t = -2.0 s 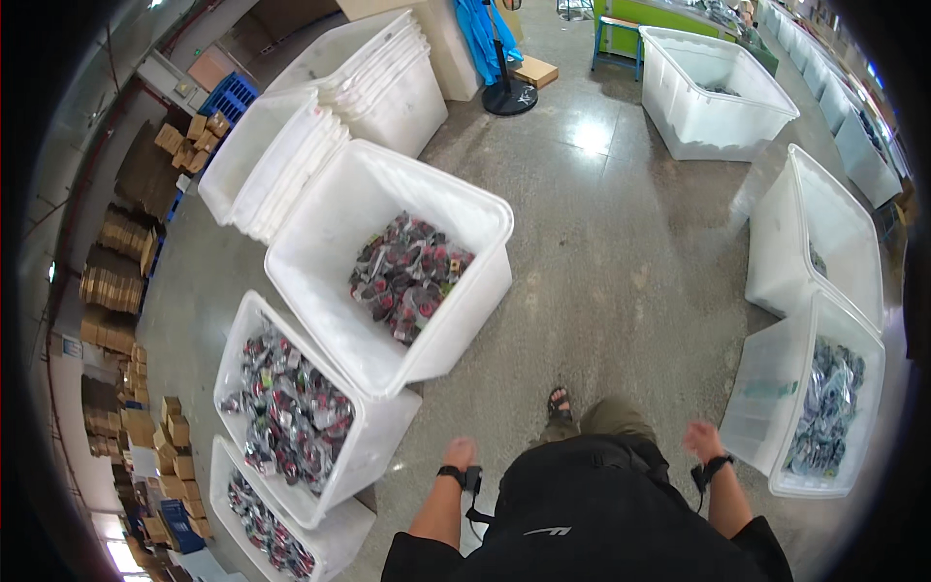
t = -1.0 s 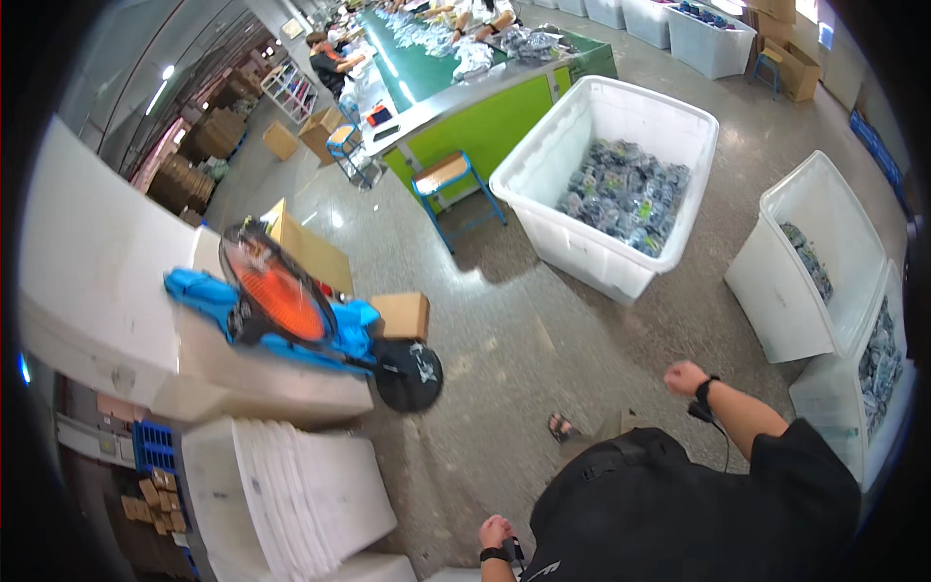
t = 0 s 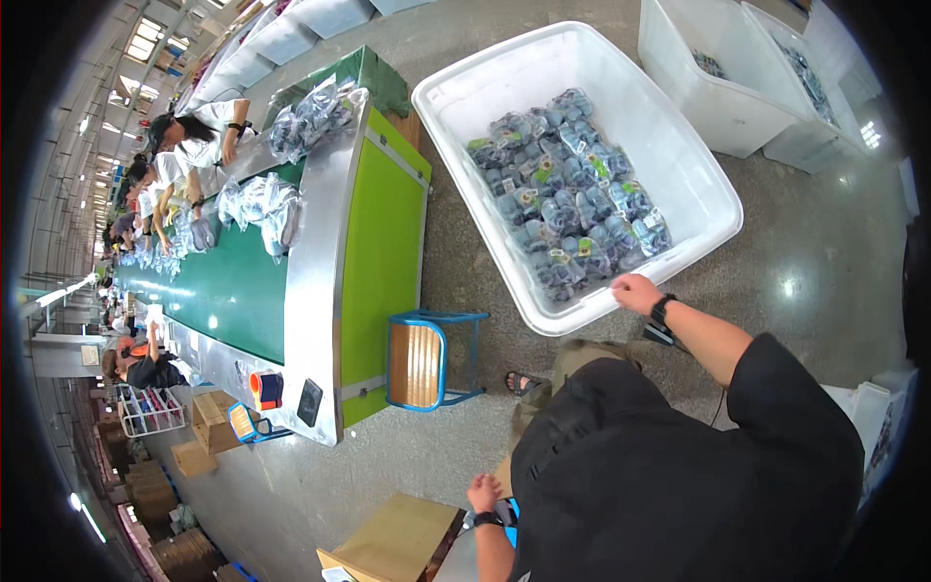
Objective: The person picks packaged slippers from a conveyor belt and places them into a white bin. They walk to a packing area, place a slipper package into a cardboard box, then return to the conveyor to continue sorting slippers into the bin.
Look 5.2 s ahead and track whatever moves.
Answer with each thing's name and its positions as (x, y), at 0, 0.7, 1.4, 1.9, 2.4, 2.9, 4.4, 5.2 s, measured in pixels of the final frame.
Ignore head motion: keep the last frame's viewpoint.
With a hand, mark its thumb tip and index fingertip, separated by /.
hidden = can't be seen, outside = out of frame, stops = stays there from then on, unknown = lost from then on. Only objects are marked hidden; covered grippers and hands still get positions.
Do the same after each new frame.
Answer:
bagged pair of blue-purple slippers: (281, 228) (281, 228) (281, 228) (282, 227) (297, 265) (298, 262) (324, 208) (334, 153)
bagged pair of blue-purple slippers: hidden hidden (293, 204) (296, 200) (275, 203) (304, 212) (389, 153) (519, 127)
left hand: (487, 475)/(484, 472) (377, 368)/(376, 367) (286, 258)/(280, 263) (290, 244)/(289, 246) (305, 309)/(298, 299) (303, 276)/(303, 280) (304, 242)/(308, 239) (302, 185)/(319, 184)
right hand: (613, 294)/(615, 298) (586, 273)/(586, 270) (411, 167)/(417, 166) (300, 195)/(312, 175) (289, 196)/(277, 193) (298, 206)/(295, 193) (411, 145)/(409, 143) (525, 138)/(540, 147)

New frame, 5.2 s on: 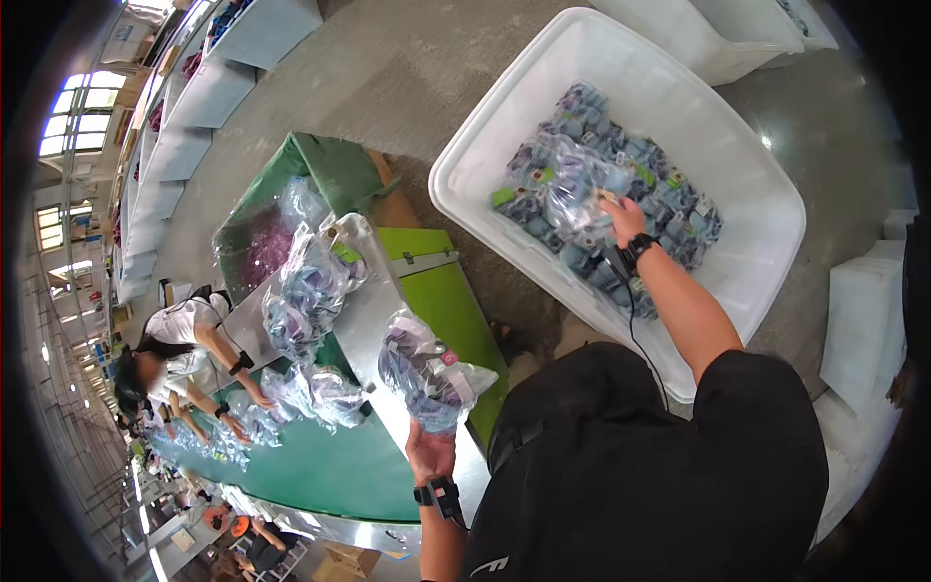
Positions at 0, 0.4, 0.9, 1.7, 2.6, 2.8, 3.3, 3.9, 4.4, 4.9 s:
bagged pair of blue-purple slippers: (429, 372) (448, 345) (587, 314) hidden hidden hidden hidden hidden hidden hidden
bagged pair of blue-purple slippers: (333, 396) (333, 396) (333, 396) (333, 396) (362, 388) (376, 379) (376, 426) (433, 453) (436, 447) (434, 441)
bagged pair of blue-purple slippers: (297, 385) (297, 385) (297, 385) (297, 385) (297, 385) (326, 367) (340, 363) (367, 421) (416, 398) (432, 346)
left hand: (412, 422)/(420, 400) (425, 392)/(422, 371) (551, 290)/(543, 268) outside (343, 404)/(336, 412) (362, 393)/(362, 398) (388, 448)/(372, 454) (438, 489)/(429, 488) (417, 462)/(416, 457) (412, 467)/(416, 455)
right hand: (603, 206)/(611, 201) (560, 208)/(562, 204) (595, 296)/(585, 264) (612, 204)/(614, 209) (333, 384)/(328, 369) (328, 371)/(313, 353) (334, 370)/(321, 346) (391, 425)/(387, 429) (395, 402)/(391, 381) (435, 334)/(429, 329)

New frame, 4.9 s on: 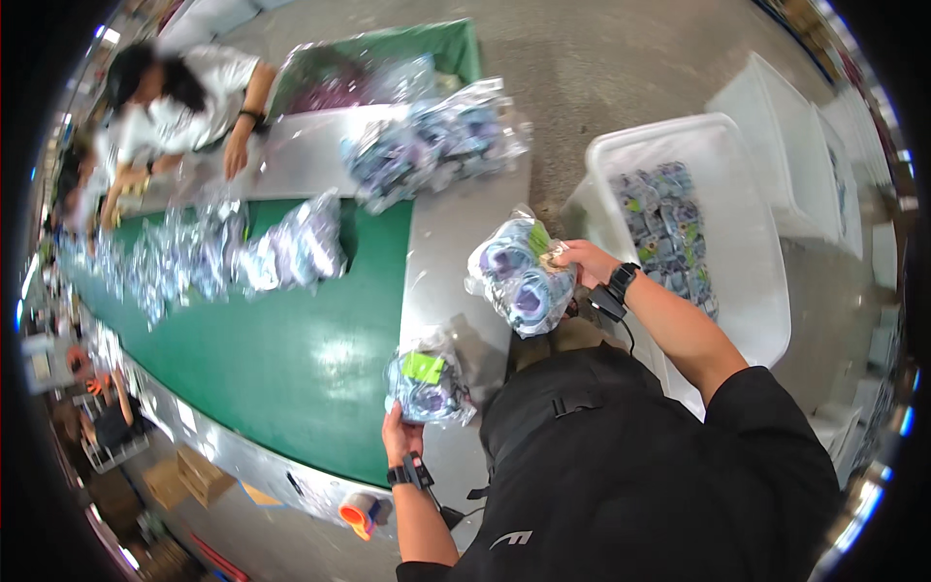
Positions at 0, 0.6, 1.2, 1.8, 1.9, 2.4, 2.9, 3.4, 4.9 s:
bagged pair of blue-purple slippers: (429, 386) (455, 313) (519, 309) (663, 318) (665, 319) (685, 304) hidden hidden hidden
bagged pair of blue-purple slippers: (524, 274) (686, 315) (713, 241) hidden hidden hidden hidden hidden hidden
bagged pair of blue-purple slippers: (313, 242) (313, 242) (313, 242) (313, 242) (313, 242) (313, 242) (313, 242) (313, 242) (397, 364)
left hand: (396, 404)/(401, 393) (437, 341)/(447, 329) (522, 325)/(522, 312) (709, 298)/(706, 272) (708, 299)/(707, 273) (643, 293)/(637, 271) (454, 356)/(443, 346) (342, 293)/(323, 294) (399, 399)/(391, 394)
right hand: (556, 259)/(540, 254) (684, 319)/(681, 319) (706, 268)/(701, 274) (708, 318)/(693, 281) (707, 321)/(693, 286) (713, 306)/(707, 303) (681, 288)/(682, 288) (681, 306)/(682, 300) (472, 275)/(454, 258)

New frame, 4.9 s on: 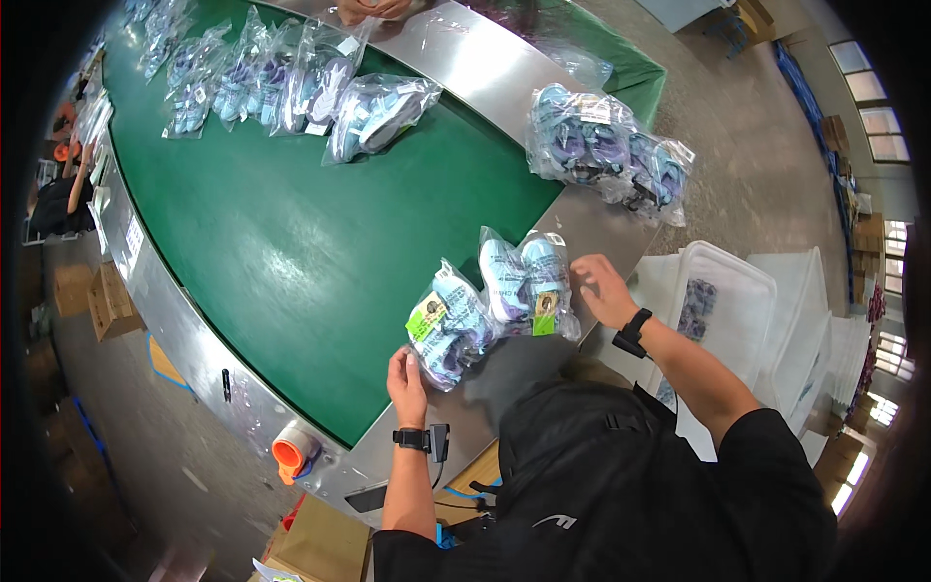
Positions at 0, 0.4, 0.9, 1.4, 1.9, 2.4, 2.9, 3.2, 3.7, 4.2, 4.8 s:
bagged pair of blue-purple slippers: (448, 324) (494, 314) (647, 360) (708, 383) (732, 390) (762, 415) (708, 416) (715, 409) hidden hidden hidden
bagged pair of blue-purple slippers: (527, 284) (522, 261) (593, 292) (695, 378) (678, 351) hidden hidden hidden hidden hidden hidden
bagged pair of blue-purple slippers: (378, 116) (378, 116) (378, 116) (378, 116) (378, 116) (378, 116) (378, 116) (378, 116) (378, 116) (378, 116) (438, 163)
left hand: (419, 358)/(408, 347) (466, 334)/(439, 314) (533, 360)/(514, 326) (585, 352)/(575, 316) (621, 352)/(613, 318) (701, 378)/(700, 353) (659, 333)/(649, 324) (600, 320)/(585, 311) (504, 330)/(487, 319) (453, 249)/(432, 236) (416, 180)/(382, 178)
right hand: (579, 288)/(575, 263) (538, 285)/(551, 251) (608, 307)/(597, 291) (702, 392)/(696, 378) (667, 365)/(650, 366) (710, 382)/(696, 364) (681, 416)/(677, 409) (706, 421)/(701, 419) (677, 401)/(672, 401) (659, 416)/(657, 413) (674, 422)/(674, 415)

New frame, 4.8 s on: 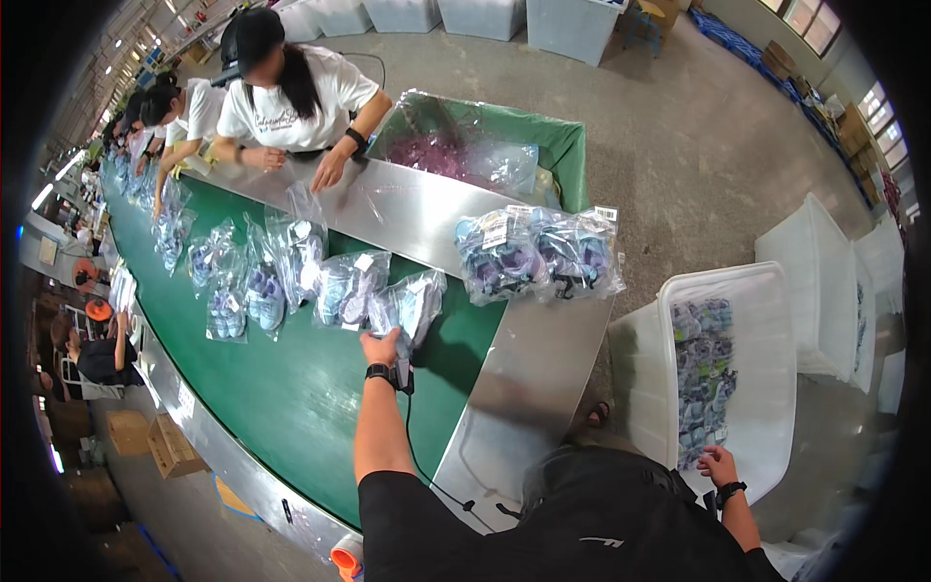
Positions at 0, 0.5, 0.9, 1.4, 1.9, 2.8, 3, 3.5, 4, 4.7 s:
bagged pair of blue-purple slippers: (409, 308) (478, 385) (482, 372) (687, 435) (716, 438) hidden hidden hidden hidden hidden
bagged pair of blue-purple slippers: (349, 288) (349, 288) (349, 288) (349, 288) (349, 288) (349, 288) (349, 288) (349, 288) (411, 312) (493, 391)
left hand: (396, 328)/(371, 332) (452, 417)/(441, 402) (463, 387)/(434, 377) (616, 420)/(617, 382) (689, 420)/(683, 403) (529, 433)/(518, 418) (510, 431)/(500, 417) (419, 365)/(396, 354) (408, 328)/(386, 324) (471, 411)/(436, 389)
right hand: (704, 458)/(705, 451) (693, 446)/(692, 439) (679, 438)/(678, 431) (668, 428)/(656, 408) (697, 439)/(688, 433) (702, 425)/(694, 429) (691, 435)/(684, 438) (704, 442)/(696, 447) (712, 437)/(706, 438) (685, 428)/(680, 427)

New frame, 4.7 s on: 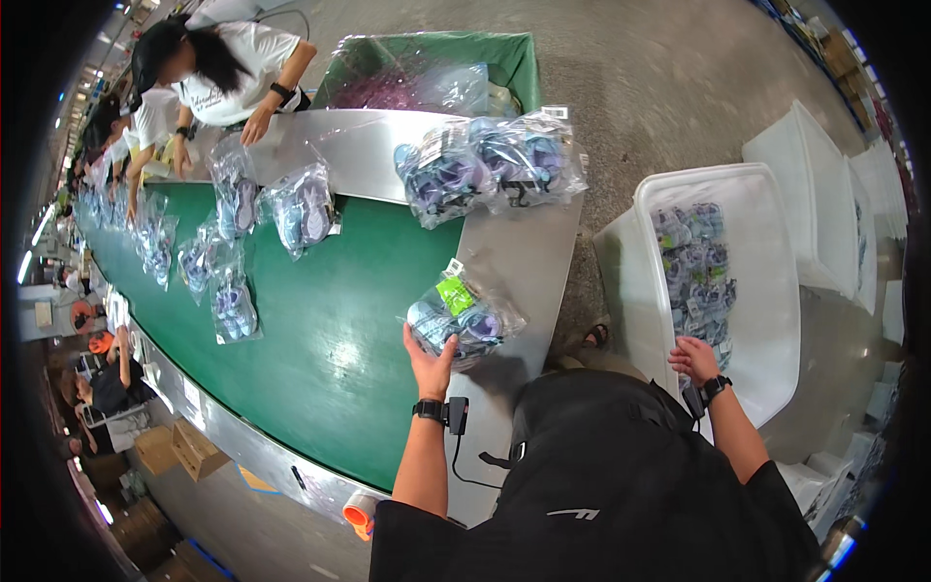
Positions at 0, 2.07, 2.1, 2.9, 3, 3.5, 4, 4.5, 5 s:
bagged pair of blue-purple slippers: (301, 207) (301, 207) (301, 207) (331, 212) (338, 213) (409, 281) (430, 282) (656, 353) (724, 362)
left hand: (446, 340)/(408, 324) (491, 366)/(475, 358) (488, 360)/(472, 352) (330, 228)/(321, 240) (341, 231)/(330, 246) (408, 321)/(389, 311) (424, 304)/(400, 298) (571, 345)/(554, 319) (621, 352)/(610, 328)
right hand: (682, 340)/(677, 339) (681, 356)/(676, 360) (682, 361)/(678, 364) (696, 374)/(693, 375) (697, 379)/(694, 379) (687, 366)/(684, 363) (668, 358)/(664, 355) (640, 347)/(625, 330) (706, 365)/(697, 366)

